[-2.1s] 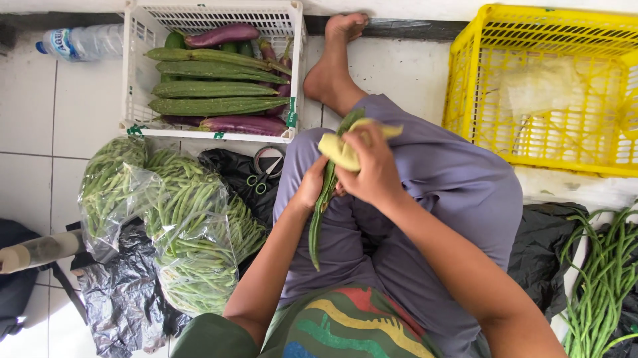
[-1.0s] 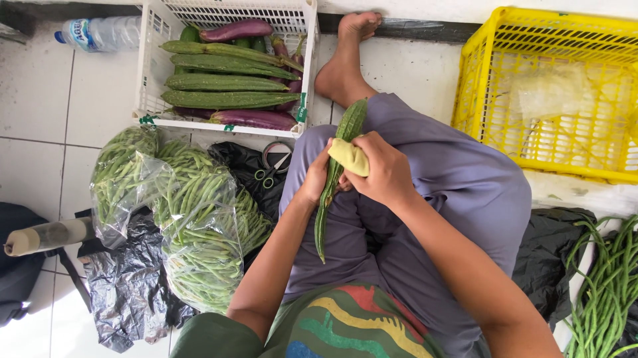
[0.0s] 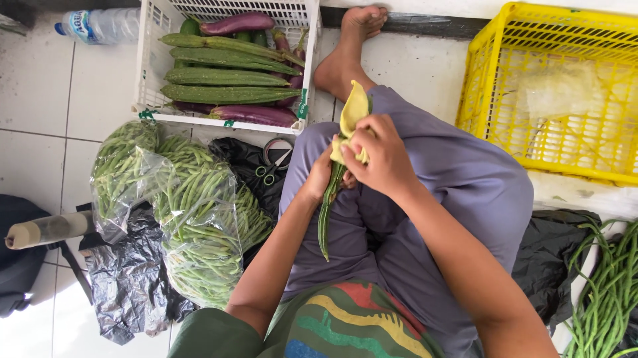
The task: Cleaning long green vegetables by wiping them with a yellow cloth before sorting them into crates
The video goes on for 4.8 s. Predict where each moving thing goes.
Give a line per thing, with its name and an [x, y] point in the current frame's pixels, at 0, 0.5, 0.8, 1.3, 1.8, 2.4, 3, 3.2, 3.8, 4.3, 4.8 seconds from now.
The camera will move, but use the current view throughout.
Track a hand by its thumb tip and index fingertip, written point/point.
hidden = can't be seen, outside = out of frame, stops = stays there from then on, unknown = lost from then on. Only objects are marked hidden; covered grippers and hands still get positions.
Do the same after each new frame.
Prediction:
yellow cloth: [352, 126] [346, 156] [378, 121] [355, 138] [352, 146] [353, 151] [363, 165] [356, 166] [352, 170] [378, 139] [364, 127]
left hand: [329, 134]/[349, 166] [333, 138]/[350, 147] [335, 141]/[355, 157] [330, 137]/[351, 159] [329, 132]/[343, 162] [331, 133]/[347, 160] [334, 132]/[353, 159] [332, 123]/[355, 143] [326, 128]/[343, 145] [331, 145]/[351, 126] [345, 148]/[352, 125]
right hand: [346, 146]/[363, 153] [340, 176]/[343, 168] [373, 139]/[376, 133] [353, 161]/[354, 156] [349, 162]/[349, 162] [340, 167]/[342, 161] [358, 190]/[357, 187] [348, 181]/[346, 178] [335, 177]/[341, 178] [387, 128]/[395, 116] [358, 138]/[370, 120]

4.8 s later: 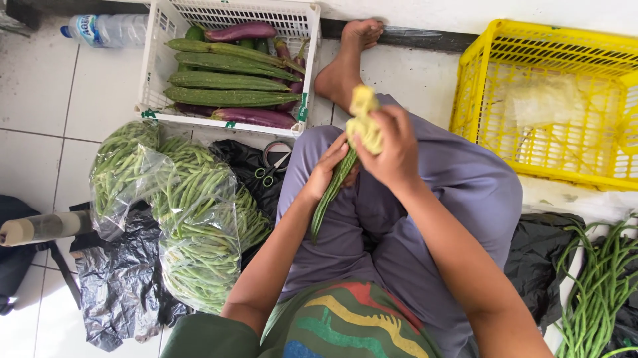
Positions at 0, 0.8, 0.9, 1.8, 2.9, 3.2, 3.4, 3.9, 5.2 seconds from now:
long green ridge gourd: [341, 171] [337, 170] [340, 172] [354, 182] [343, 162] [341, 168] [341, 167] [344, 167] [351, 169]
yellow cloth: [365, 122] [355, 152] [368, 136] [420, 120] [340, 188] [353, 162] [360, 149] [382, 128] [404, 110]
left hand: [345, 146]/[352, 124] [335, 143]/[344, 123] [339, 148]/[350, 127] [357, 162]/[366, 147] [343, 143]/[348, 117] [345, 144]/[349, 120] [346, 147]/[350, 122] [349, 147]/[360, 125] [353, 152]/[367, 130]
right hand: [359, 133]/[370, 116] [348, 140]/[357, 132] [369, 126]/[375, 116] [417, 108]/[427, 96] [333, 205]/[327, 192] [344, 167]/[344, 148] [354, 154]/[359, 137] [377, 128]/[384, 116] [401, 102]/[407, 92]

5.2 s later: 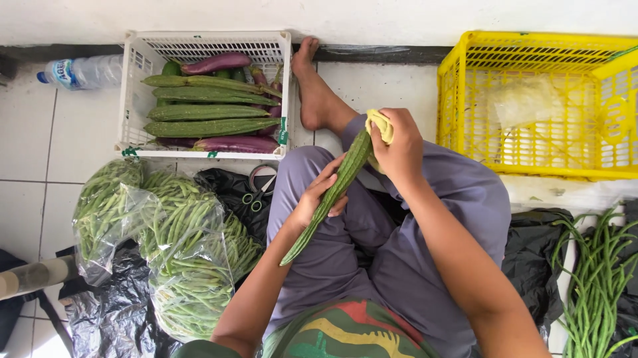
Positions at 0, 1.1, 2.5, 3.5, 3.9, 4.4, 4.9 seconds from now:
long green ridge gourd: [335, 192] [320, 192] [327, 196] [322, 197] [322, 199] [317, 191] [321, 192]
yellow cloth: [379, 131] [337, 167] [360, 150] [312, 184] [334, 138] [305, 192] [318, 153]
left hand: [335, 175]/[347, 152] [321, 170]/[331, 152] [328, 175]/[339, 153] [322, 181]/[335, 179] [326, 175]/[343, 158] [320, 175]/[332, 173] [323, 171]/[332, 181]
right hand: [376, 124]/[380, 114] [329, 174]/[331, 163] [358, 138]/[363, 138] [306, 213]/[300, 191] [330, 155]/[334, 133] [302, 214]/[292, 194] [329, 166]/[317, 150]

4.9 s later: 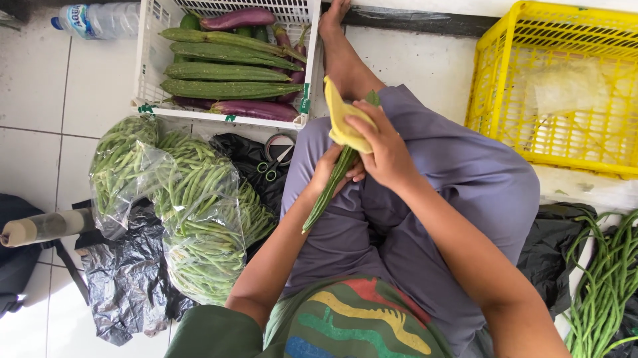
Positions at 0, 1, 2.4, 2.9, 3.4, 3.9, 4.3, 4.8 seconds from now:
long green ridge gourd: [342, 164] [342, 164] [355, 164] [349, 152] [341, 155] stops
yellow cloth: [347, 121] [336, 151] [391, 94] [344, 171] [311, 209] [314, 172] [320, 154] [292, 208]
left hand: [347, 143]/[355, 154] [342, 153]/[346, 134] [350, 150]/[371, 129] [340, 144]/[347, 122] [337, 136]/[351, 119] [336, 137]/[352, 123] [338, 139]/[354, 127] [339, 136]/[354, 120]
right hand: [357, 137]/[346, 118] [345, 166]/[331, 156] [401, 114]/[393, 97] [351, 188]/[345, 172] [312, 231]/[310, 217] [330, 205]/[313, 184] [329, 178]/[322, 166] [305, 222]/[296, 218]

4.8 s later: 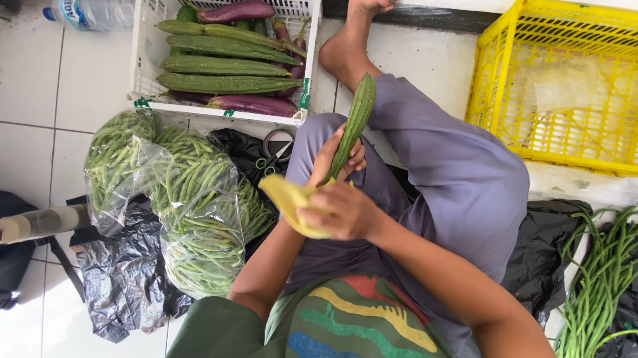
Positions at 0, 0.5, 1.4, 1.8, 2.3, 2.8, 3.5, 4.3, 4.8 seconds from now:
long green ridge gourd: [345, 147] [342, 152] [339, 152] [344, 155] [352, 153] [351, 154] [354, 150] [358, 156] [348, 145]
yellow cloth: [296, 204] [312, 199] [297, 218] [375, 119] [363, 127] [348, 147] [371, 130] [402, 125] [356, 144]
left hand: [341, 132]/[356, 116] [340, 136]/[355, 122] [337, 135]/[354, 118] [344, 134]/[361, 118] [348, 151]/[362, 138] [343, 148]/[358, 138] [350, 141]/[360, 118] [358, 132]/[372, 125] [346, 112]/[354, 106]
right hand: [309, 219]/[300, 214] [317, 215]/[309, 207] [301, 236]/[296, 233] [373, 130]/[379, 113] [363, 140]/[368, 129] [335, 169]/[331, 156] [365, 141]/[363, 126] [409, 103]/[405, 101] [348, 151]/[353, 135]

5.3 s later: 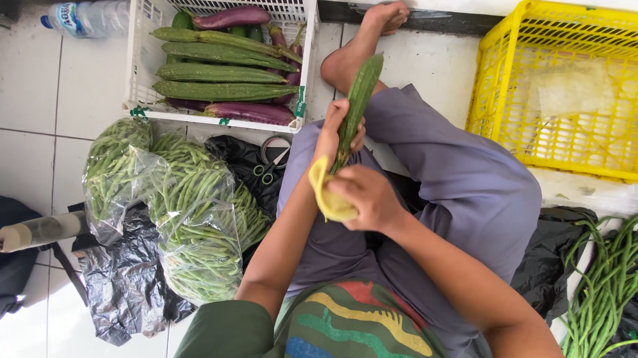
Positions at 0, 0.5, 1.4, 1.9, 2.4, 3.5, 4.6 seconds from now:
long green ridge gourd: [346, 137] [348, 130] [353, 153] [356, 163] [362, 161] [229, 117] [195, 81]
yellow cloth: [330, 193] [336, 175] [352, 162] [380, 135] [413, 102] [382, 203] [382, 203]
left hand: [345, 102]/[346, 108] [346, 100]/[350, 102] [361, 130]/[373, 107] [357, 133]/[373, 110] [363, 136]/[377, 112] [218, 126]/[201, 111] [124, 39]/[112, 38]
right hand: [332, 199]/[325, 185] [333, 187]/[332, 172] [351, 169]/[346, 156] [384, 131]/[396, 101] [408, 110]/[435, 85] [303, 144]/[295, 139] [252, 81]/[251, 63]

